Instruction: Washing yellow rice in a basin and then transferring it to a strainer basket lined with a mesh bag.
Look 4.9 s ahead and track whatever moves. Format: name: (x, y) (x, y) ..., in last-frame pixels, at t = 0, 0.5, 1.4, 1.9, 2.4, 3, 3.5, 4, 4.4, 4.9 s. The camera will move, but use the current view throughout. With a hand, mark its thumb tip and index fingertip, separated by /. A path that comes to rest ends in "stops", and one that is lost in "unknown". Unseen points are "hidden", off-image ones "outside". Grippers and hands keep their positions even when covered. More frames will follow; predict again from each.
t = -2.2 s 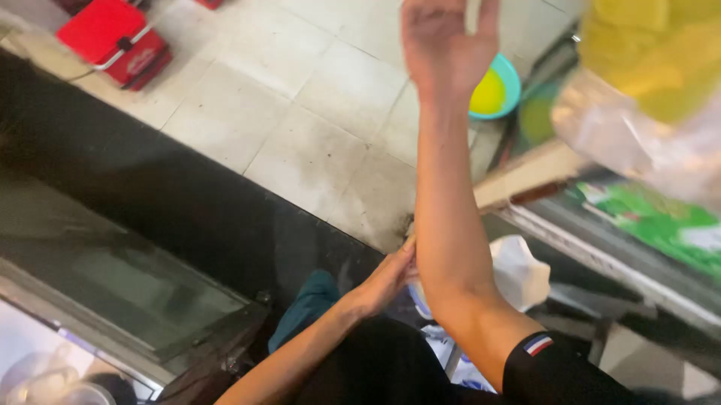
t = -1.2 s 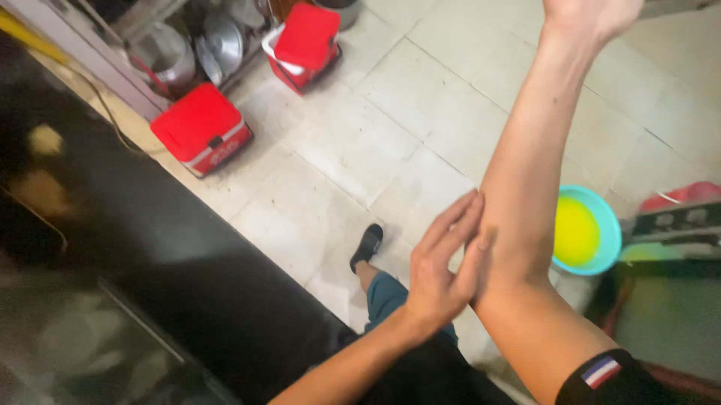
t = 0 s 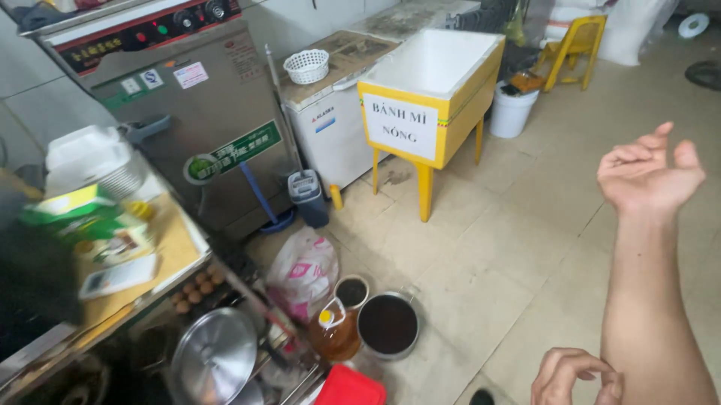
left hand: (614, 381)/(602, 370) (561, 385)/(548, 358) outside unknown
right hand: (684, 152)/(664, 134) (621, 169)/(604, 160) outside outside outside outside unknown

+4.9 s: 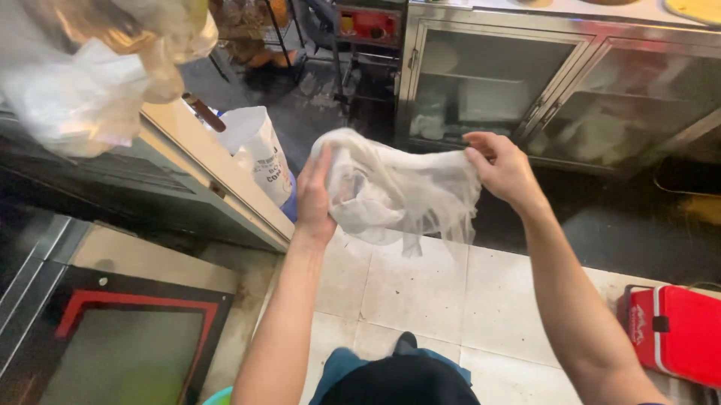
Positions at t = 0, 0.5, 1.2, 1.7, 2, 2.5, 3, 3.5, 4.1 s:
white translucent mesh bag: (397, 189) (471, 68) outside outside outside outside outside outside outside
left hand: (322, 151)/(337, 140) (440, 39)/(445, 31) outside outside outside outside outside outside outside
right hand: (464, 154)/(463, 141) (525, 37)/(514, 40) outside outside outside unknown

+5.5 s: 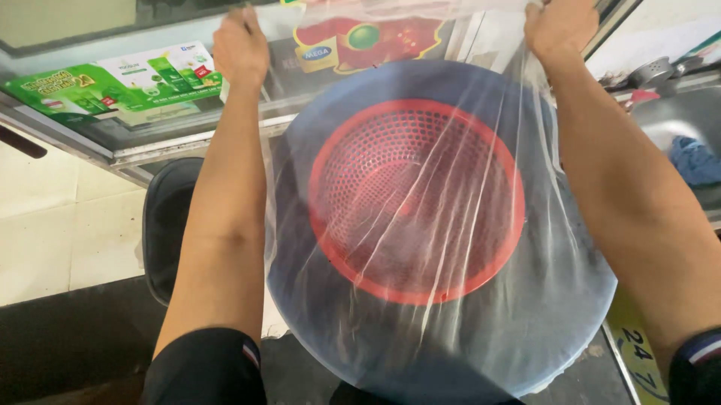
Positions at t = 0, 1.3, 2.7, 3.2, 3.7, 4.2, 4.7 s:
white translucent mesh bag: (428, 197) (413, 239) (419, 243) (430, 251) (427, 259) (411, 256) (414, 231)
red plastic strainer basket: (415, 200) (420, 237) (426, 224) (435, 233) stops
left hand: (250, 13)/(248, 27) (319, 248)/(299, 240) (376, 357)/(342, 322) (403, 373)/(388, 344) outside/(369, 383) (363, 325)/(368, 321) (361, 218)/(349, 202)
right hand: (524, 9)/(543, 15) (511, 219)/(520, 206) (551, 333)/(543, 294) (510, 364)/(493, 333) outside/(526, 388) (527, 312)/(511, 291) (504, 222)/(496, 195)

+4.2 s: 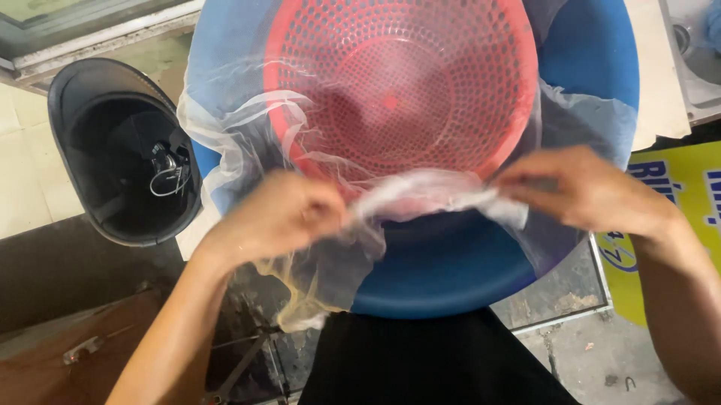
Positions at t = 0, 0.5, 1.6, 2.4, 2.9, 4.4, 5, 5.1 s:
white translucent mesh bag: (389, 141) (393, 121) (404, 119) (409, 123) (407, 149) (403, 145) stops
red plastic strainer basket: (400, 90) (400, 90) (400, 90) (400, 90) (421, 120) (411, 92) (419, 90) (419, 90)
left hand: (339, 211)/(344, 208) (334, 104)/(321, 91) (292, 25)/outside (346, 2)/(343, 29) (341, 26)/(364, 68) (337, 149)/(287, 102) (381, 189)/(375, 136) (378, 195)/(377, 138)
right hand: (505, 195)/(491, 178) (488, 107)/(481, 80) (494, 63)/(503, 21) (484, 10)/outside (485, 37)/(470, 62) (451, 131)/(436, 88) (406, 166)/(380, 111) (406, 172)/(382, 112)

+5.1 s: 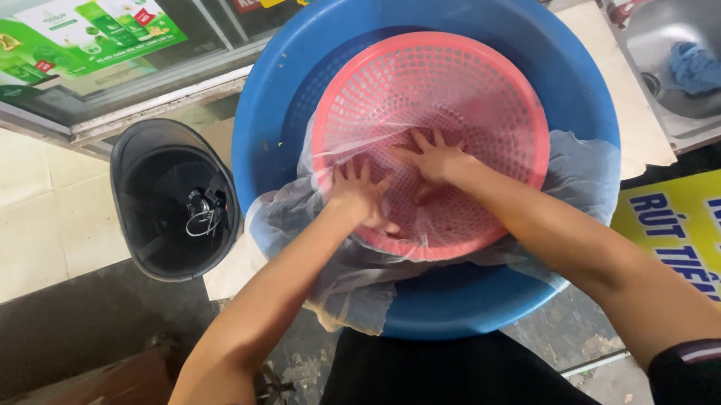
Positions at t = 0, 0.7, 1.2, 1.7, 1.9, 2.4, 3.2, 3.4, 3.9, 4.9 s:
white translucent mesh bag: (419, 180) (420, 178) (415, 173) (422, 176) (422, 169) (435, 177) (405, 181) (407, 180) (411, 180) (391, 172)
red plastic strainer basket: (430, 146) (430, 146) (430, 146) (430, 146) (430, 146) (433, 144) (392, 149) stops
left hand: (396, 235)/(390, 177) (409, 182)/(412, 145) (452, 203)/(423, 197) (454, 281)/(450, 272) (455, 266)/(454, 252) (429, 171)/(433, 125) (448, 195)/(457, 155) (452, 194)/(459, 155) (452, 193)/(459, 153) (444, 204)/(453, 174)
right hand: (420, 207)/(392, 151) (448, 200)/(424, 151) (494, 186)/(484, 165) (510, 249)/(504, 236) (521, 258)/(507, 238) (550, 121)/(562, 92) (498, 115)/(495, 99) (490, 113)/(495, 96) (598, 199)/(648, 131) (498, 129)/(510, 120)

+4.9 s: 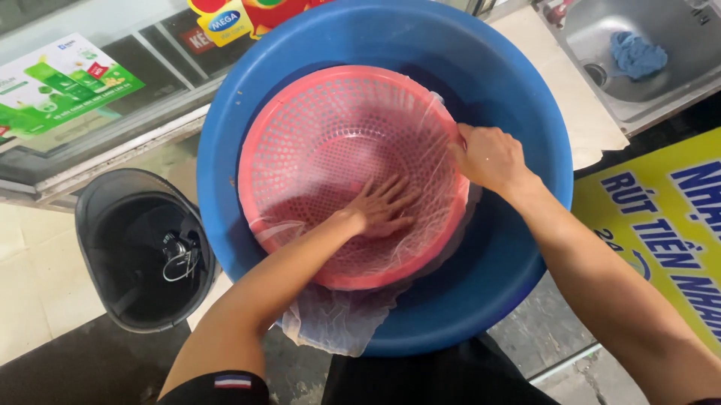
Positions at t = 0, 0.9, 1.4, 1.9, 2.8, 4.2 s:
red plastic strainer basket: (354, 177) (351, 177) (347, 174) (337, 185) (336, 184) hidden
left hand: (412, 221)/(418, 189) (405, 183)/(389, 144) (348, 223)/(326, 199) (362, 233)/(338, 204) outside/(15, 378) outside
right hand: (450, 144)/(462, 133) (441, 146)/(454, 131) (424, 173)/(417, 136) (412, 187)/(402, 155) (324, 188)/(306, 169) outside

